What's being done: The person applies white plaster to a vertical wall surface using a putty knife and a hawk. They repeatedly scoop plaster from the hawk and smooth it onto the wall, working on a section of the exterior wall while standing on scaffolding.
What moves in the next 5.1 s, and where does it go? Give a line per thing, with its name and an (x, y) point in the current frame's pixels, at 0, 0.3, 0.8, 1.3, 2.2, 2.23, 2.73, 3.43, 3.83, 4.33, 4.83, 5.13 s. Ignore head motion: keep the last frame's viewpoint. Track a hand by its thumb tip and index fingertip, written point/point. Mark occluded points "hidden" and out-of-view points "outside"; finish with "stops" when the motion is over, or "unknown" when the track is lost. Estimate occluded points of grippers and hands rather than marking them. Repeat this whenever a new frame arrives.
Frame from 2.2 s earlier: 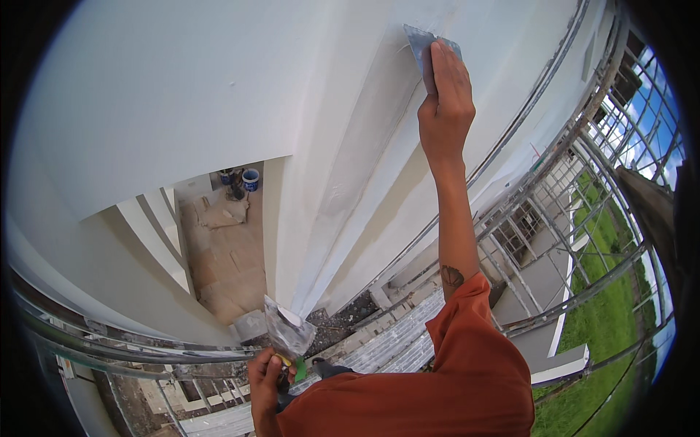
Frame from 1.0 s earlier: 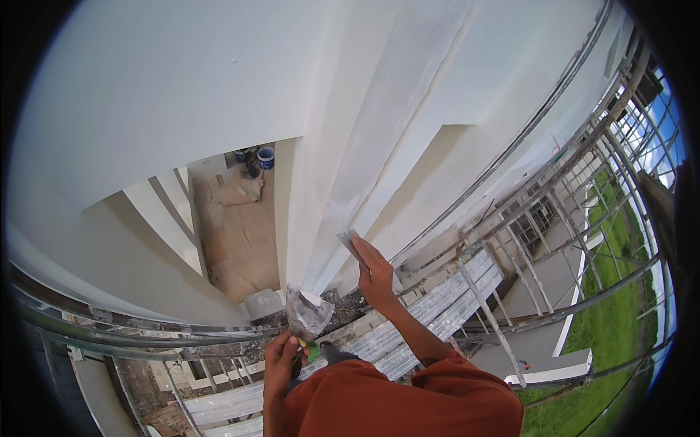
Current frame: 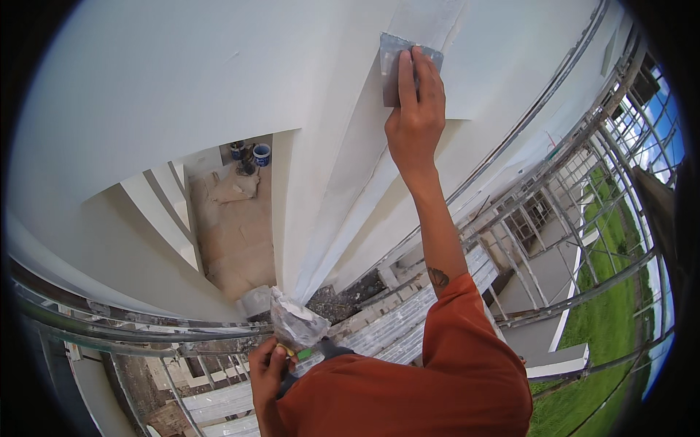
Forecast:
flat rectangular steel scraper: (408, 69) (350, 192) (347, 252) (369, 272) (306, 299) (302, 304) (318, 298) (293, 322) (289, 306) (310, 289) (289, 290) (280, 295)
putty knife with black and yellow handle: (295, 327) (282, 326) (301, 317) (295, 285) (270, 290) (275, 291) (289, 313) (257, 301) (230, 309) (242, 319) (261, 339) (302, 343)
left hand: (282, 346)/(292, 350) (272, 346)/(282, 351) (292, 334)/(301, 344) (293, 311)/(298, 311) (285, 326)/(281, 314) (287, 327)/(281, 313) (282, 335)/(293, 344) (256, 329)/(273, 338) (253, 342)/(256, 331) (244, 351)/(252, 349) (250, 364)/(263, 372) (283, 364)/(296, 372)
right hand: (410, 89)/(403, 56) (347, 197)/(344, 184) (347, 270)/(345, 248) (374, 285)/(364, 268) (327, 299)/(317, 293) (320, 301)/(310, 295) (332, 302)/(323, 290) (301, 319)/(283, 321) (311, 304)/(304, 301) (325, 297)/(317, 285) (313, 299)/(302, 288) (284, 288)/(280, 303)

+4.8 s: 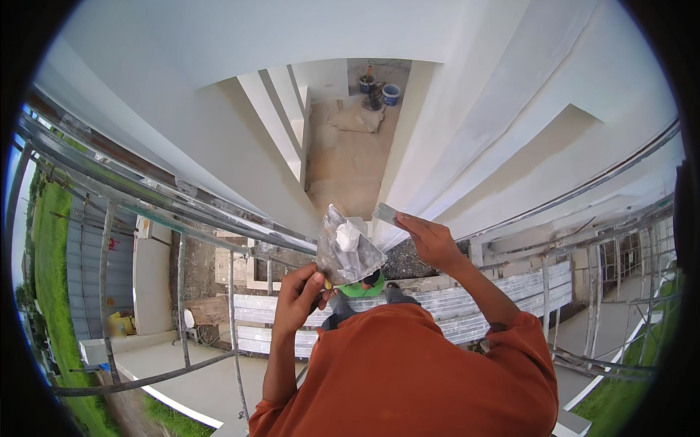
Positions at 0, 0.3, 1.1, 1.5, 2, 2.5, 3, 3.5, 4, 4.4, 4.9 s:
flat rectangular steel scraper: (392, 216) (381, 217) (429, 251) (406, 261) (417, 234) (370, 257) (349, 269) (335, 311) (315, 418) (388, 425) (335, 400)
putty knife with black and yellow handle: (345, 252) (382, 273) (365, 243) (350, 268) (381, 286) (371, 289) (341, 288) (335, 289) (374, 183) (310, 415) (309, 335)
left hand: (322, 273)/(330, 286) (354, 286)/(362, 300) (374, 275)/(373, 274) (354, 299)/(346, 289) (374, 307)/(383, 317) (364, 310)/(372, 319) (358, 308)/(359, 297) (353, 307)/(350, 300) (325, 415)/(321, 414) (390, 421)/(391, 421) (338, 408)/(314, 404)
right hand: (411, 234)/(405, 218) (388, 211)/(378, 225) (441, 256)/(437, 251) (420, 261)/(415, 255) (427, 250)/(423, 235) (400, 258)/(386, 257) (360, 287)/(354, 281) (351, 301)/(351, 297) (379, 204)/(379, 203) (319, 404)/(303, 404) (330, 341)/(328, 334)

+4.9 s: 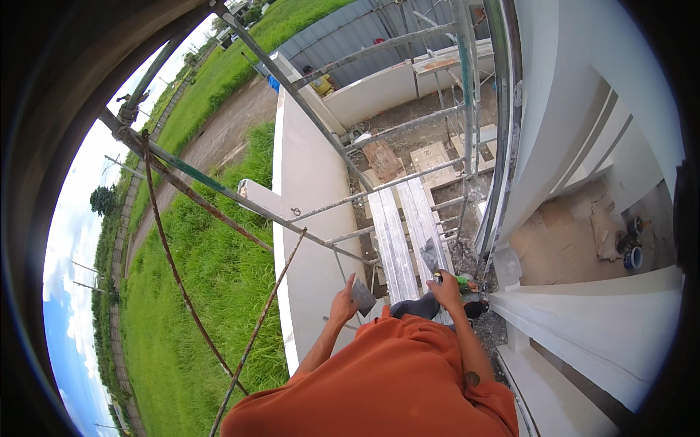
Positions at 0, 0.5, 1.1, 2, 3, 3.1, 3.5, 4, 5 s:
flat rectangular steel scraper: (362, 297) (474, 275) (507, 279) (507, 287) (432, 197) (437, 190) (449, 188) (477, 180) (458, 196)
putty knife with black and yellow handle: (431, 259) (508, 292) (526, 299) (533, 312) (444, 241) (432, 229) (500, 222) (504, 216) (482, 232)
left hand: (354, 302)/(354, 278) (469, 257)/(473, 259) (500, 266)/(503, 268) (493, 284)/(516, 285) (443, 195)/(443, 207) (449, 194)/(447, 203) (449, 171)/(453, 184) (470, 160)/(478, 167) (457, 204)/(477, 203)
right hand: (430, 282)/(435, 278) (502, 315)/(511, 308) (518, 313)/(523, 312) (522, 339)/(516, 342) (446, 268)/(442, 284) (439, 251)/(434, 269) (487, 225)/(495, 224) (511, 236)/(515, 238) (467, 253)/(466, 265)

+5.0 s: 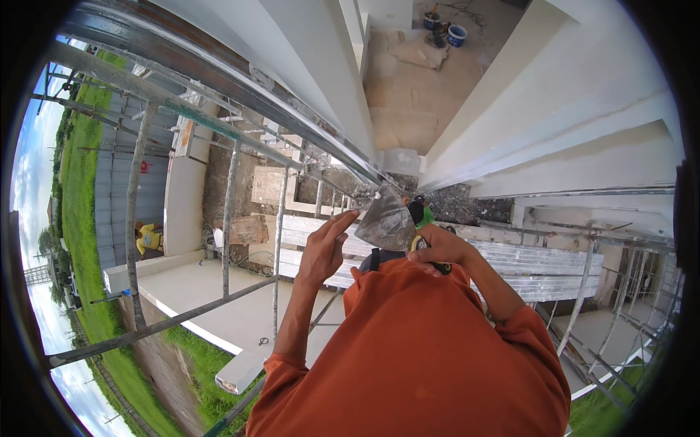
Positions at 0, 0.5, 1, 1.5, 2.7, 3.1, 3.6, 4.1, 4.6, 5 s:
flat rectangular steel scraper: (337, 233) (341, 251) (289, 253) (285, 282) (336, 239) (345, 236) (351, 227) (333, 214) (348, 223) (362, 223)
putty knife with black and yellow handle: (390, 224) (364, 250) (320, 308) (327, 300) (363, 200) (351, 199) (376, 233) (372, 219) (382, 220) (395, 230)
left hand: (345, 237)/(356, 216) (336, 266)/(337, 249) (300, 246)/(304, 254) (291, 269)/(302, 281) (317, 248)/(328, 233) (335, 242)/(348, 232) (338, 236)/(352, 223) (324, 221)/(332, 216) (333, 230)/(345, 227) (347, 231)/(357, 223)
right hand: (407, 255)/(418, 259) (386, 285)/(396, 283) (347, 328)/(364, 332) (356, 324)/(375, 327) (386, 232)/(392, 213) (368, 238)/(375, 220) (378, 240)/(380, 226) (386, 244)/(393, 232) (389, 233)/(397, 221) (394, 239)/(399, 223)

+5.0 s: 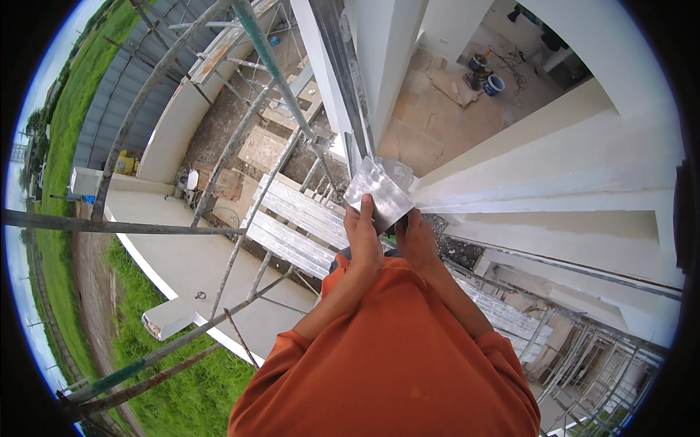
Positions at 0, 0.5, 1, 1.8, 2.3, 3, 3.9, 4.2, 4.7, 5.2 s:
flat rectangular steel scraper: (378, 194) (380, 189) (377, 186) (368, 195) (347, 184) (335, 181) (383, 194) (374, 189) (320, 178) (321, 192)
putty knife with black and yellow handle: (401, 216) (409, 203) (405, 184) (403, 194) (392, 184) (401, 184) (405, 241) (404, 241) (382, 209) (380, 197)
left hand: (363, 195)/(371, 194) (360, 189)/(372, 187) (359, 186)/(369, 182) (349, 184)/(359, 185) (336, 181)/(342, 181) (323, 175)/(335, 177) (357, 190)/(369, 193) (354, 186)/(365, 189) (301, 196)/(311, 186) (312, 201)/(318, 200)
right hand: (397, 224)/(408, 211) (410, 215)/(418, 206) (413, 222)/(423, 210) (416, 223)/(426, 211) (414, 222)/(425, 207) (421, 220)/(417, 214) (406, 218)/(393, 230) (408, 219)/(391, 235) (397, 237)/(392, 242) (397, 233)/(396, 231)

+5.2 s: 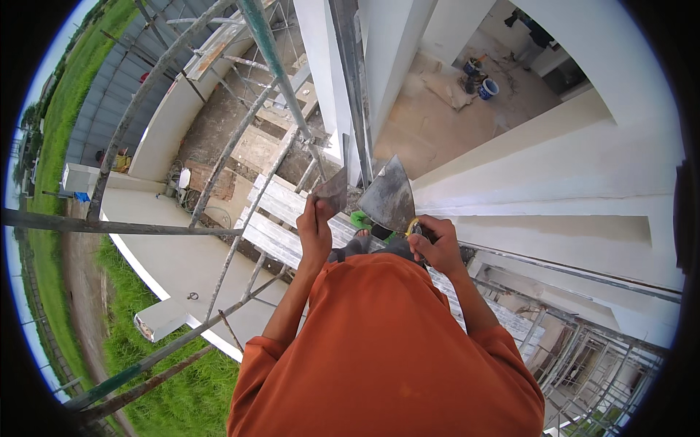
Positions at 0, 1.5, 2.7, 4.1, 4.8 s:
flat rectangular steel scraper: (330, 193) (284, 217) (352, 296) (379, 290) (320, 311)
putty knife with black and yellow handle: (392, 200) (363, 198) (403, 234) (421, 244) (392, 226)
left hand: (321, 202)/(326, 202) (268, 224)/(273, 220) (332, 305)/(340, 299) (357, 302)/(369, 290) (304, 324)/(314, 309)
right hand: (407, 237)/(406, 234) (375, 237)/(376, 231) (419, 244)/(413, 234) (430, 261)/(434, 263) (399, 236)/(392, 239)

